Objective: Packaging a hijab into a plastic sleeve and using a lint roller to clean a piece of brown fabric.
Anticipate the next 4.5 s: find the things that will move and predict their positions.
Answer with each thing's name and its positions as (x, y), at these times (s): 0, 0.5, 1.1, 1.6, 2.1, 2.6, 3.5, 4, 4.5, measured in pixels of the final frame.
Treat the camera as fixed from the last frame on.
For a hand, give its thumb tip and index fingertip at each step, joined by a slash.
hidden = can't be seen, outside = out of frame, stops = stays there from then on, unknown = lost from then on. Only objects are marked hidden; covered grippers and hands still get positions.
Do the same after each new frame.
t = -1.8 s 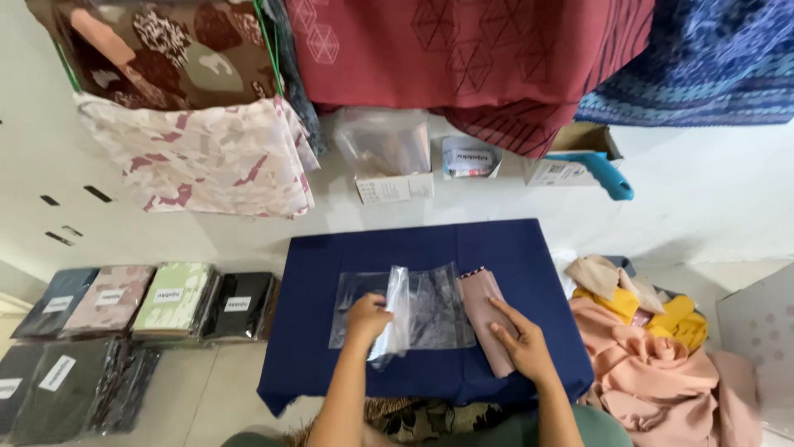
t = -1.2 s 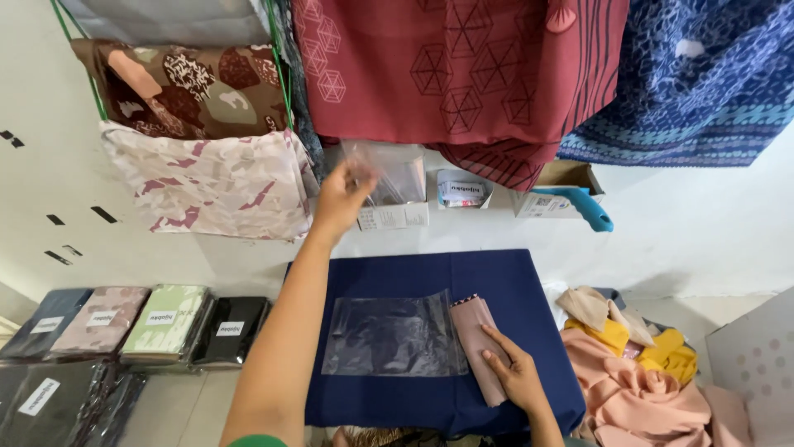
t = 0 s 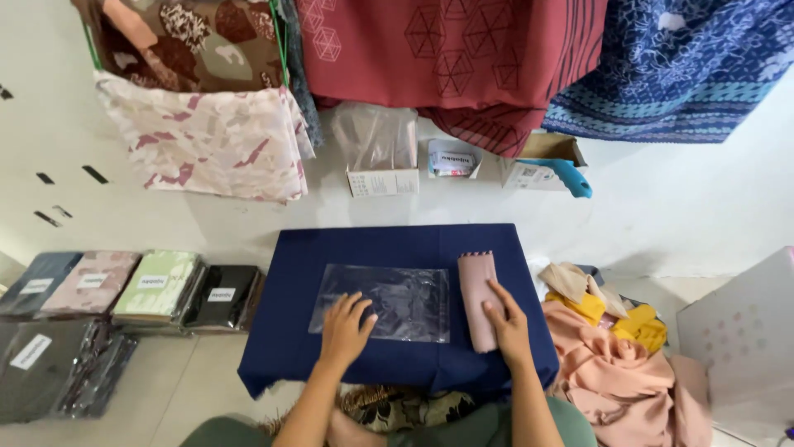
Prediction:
folded dusty pink hijab: (480, 300) (478, 300) (470, 287) (480, 284) (511, 309) (442, 268) (442, 303) (422, 307) (422, 292)
clear plastic sleeve: (382, 303) (382, 303) (382, 303) (382, 303) (382, 303) (374, 301) (361, 286) (367, 279) (389, 259)
left hand: (374, 315)/(369, 301) (363, 322)/(359, 306) (342, 327)/(342, 311) (358, 306)/(358, 295) (422, 306)/(420, 301) (402, 314)/(402, 311) (386, 271)/(387, 273) (398, 293)/(403, 288) (360, 272)/(355, 273)
right hand: (485, 303)/(490, 281) (483, 298)/(489, 277) (473, 281)/(481, 262) (480, 283)/(482, 258) (510, 315)/(493, 286) (438, 270)/(425, 261) (445, 306)/(424, 297) (424, 315)/(419, 284) (425, 296)/(422, 272)

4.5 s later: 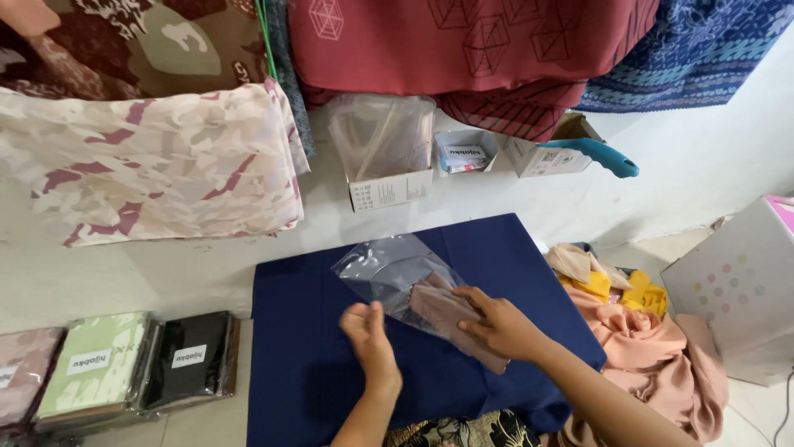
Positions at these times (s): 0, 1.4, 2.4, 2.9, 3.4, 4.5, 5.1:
folded dusty pink hijab: (455, 320) (456, 320) (458, 313) (449, 313) (430, 300) (411, 309) (403, 308)
clear plastic sleeve: (404, 286) (420, 295) (419, 293) (411, 295) (410, 291) (403, 309) (399, 308)
left hand: (372, 309)/(364, 311) (377, 301)/(365, 290) (458, 328)/(456, 297) (454, 331)/(448, 294) (452, 330)/(446, 292) (456, 330)/(446, 295) (443, 320)/(431, 287)
right hand: (460, 324)/(449, 295) (454, 352)/(443, 318) (467, 370)/(452, 330) (467, 363)/(444, 334) (457, 354)/(443, 328) (468, 359)/(448, 343) (452, 352)/(441, 345)

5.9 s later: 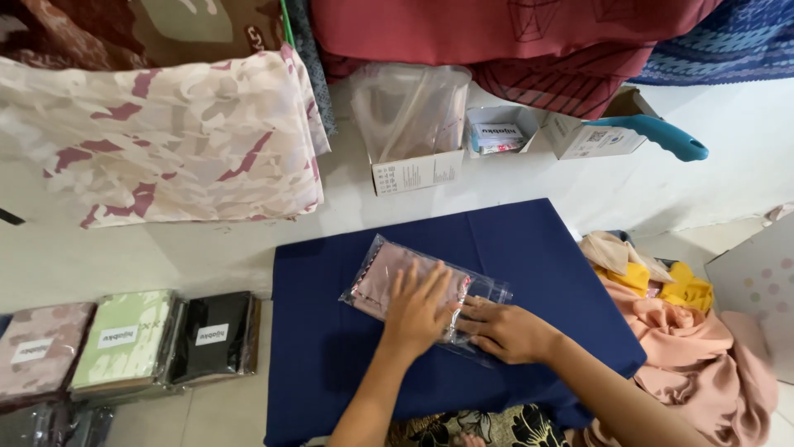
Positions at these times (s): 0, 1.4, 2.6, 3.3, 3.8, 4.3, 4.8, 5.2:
folded dusty pink hijab: (409, 292) (408, 291) (425, 304) (428, 307) (433, 314) (429, 281) (430, 306) (428, 305)
clear plastic sleeve: (422, 297) (422, 295) (440, 302) (443, 306) (448, 317) (439, 279) (441, 304) (442, 304)
left hand: (461, 304)/(449, 270) (455, 307)/(445, 270) (425, 296)/(407, 265) (427, 305)/(411, 272) (400, 293)/(402, 271) (385, 280)/(356, 229) (403, 295)/(399, 268) (428, 304)/(408, 272)
right hand: (468, 339)/(454, 327) (467, 342)/(446, 325) (426, 316)/(439, 271) (426, 325)/(452, 279) (475, 295)/(475, 265) (489, 267)/(488, 254) (474, 302)/(477, 279) (446, 314)/(458, 268)

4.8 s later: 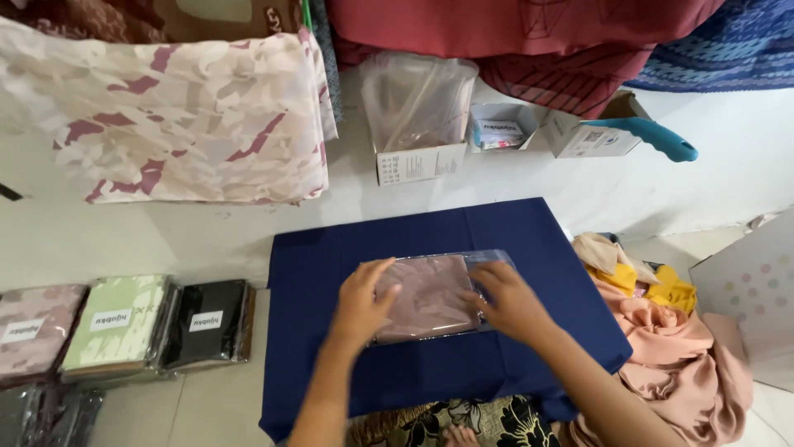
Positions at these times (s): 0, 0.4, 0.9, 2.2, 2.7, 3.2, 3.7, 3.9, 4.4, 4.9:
white hijabku label card: (499, 128) (499, 128) hidden (527, 263) (507, 275) (480, 282) (461, 287) (453, 288) (445, 289) (440, 286)
left hand: (397, 287)/(394, 260) (421, 296)/(402, 265) (318, 268)/(317, 249) (382, 272)/(386, 261) (376, 269)/(379, 258) (378, 269)/(382, 257) (384, 269)/(386, 255) (409, 290)/(409, 269) (428, 313)/(419, 277) (429, 313)/(419, 277)
right hand: (466, 295)/(469, 274) (438, 307)/(451, 263) (509, 138)/(501, 133) (530, 268)/(527, 259) (499, 272)/(508, 274) (489, 281)/(494, 268) (471, 289)/(471, 275) (467, 286)/(466, 275) (445, 291)/(451, 279) (442, 286)/(450, 278)

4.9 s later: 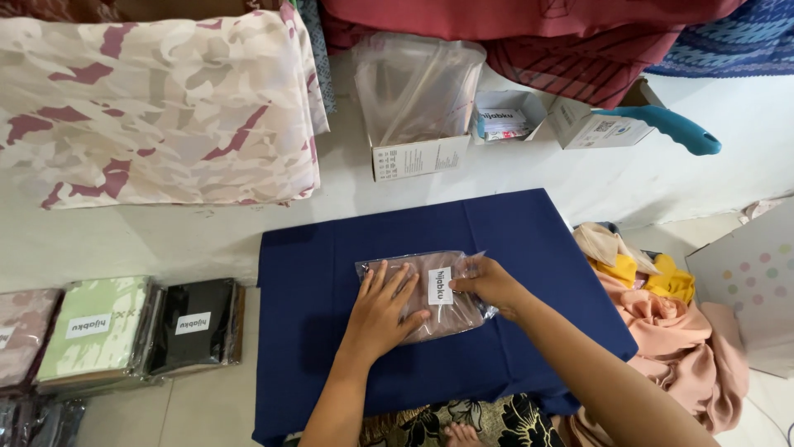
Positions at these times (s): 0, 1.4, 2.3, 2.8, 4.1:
folded dusty pink hijab: (421, 298) (421, 298) (424, 300) (422, 295) (446, 289)
clear plastic sleeve: (426, 297) (424, 298) (444, 296) (440, 291) (451, 314)
left hand: (429, 315)/(417, 276) (431, 316)/(417, 276) (439, 290)/(433, 269) (465, 248)/(462, 246) (424, 363)/(418, 358)
right hand: (441, 287)/(449, 277) (437, 289)/(447, 273) (510, 310)/(511, 274) (528, 315)/(524, 295) (508, 348)/(496, 344)

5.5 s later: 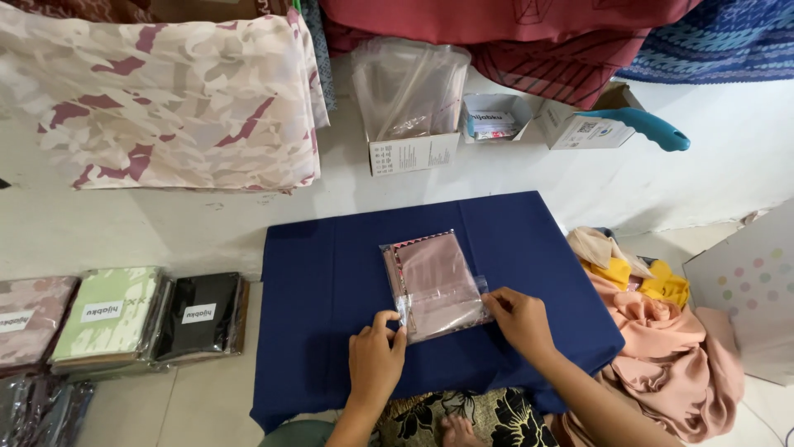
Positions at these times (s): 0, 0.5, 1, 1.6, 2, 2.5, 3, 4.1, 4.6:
left hand: (404, 331)/(398, 319) (439, 302)/(437, 283) (441, 281)/(427, 255) (440, 283)/(429, 257) (438, 283)/(428, 257) (437, 284)/(427, 259) (437, 284)/(427, 260) (434, 288)/(418, 258) (434, 358)/(438, 323)
right hand: (487, 297)/(487, 304) (482, 299)/(490, 304) (437, 272)/(439, 241) (436, 279)/(433, 250) (434, 278)/(432, 250) (434, 279)/(431, 252) (433, 280)/(431, 254) (436, 281)/(426, 255) (438, 277)/(430, 250)

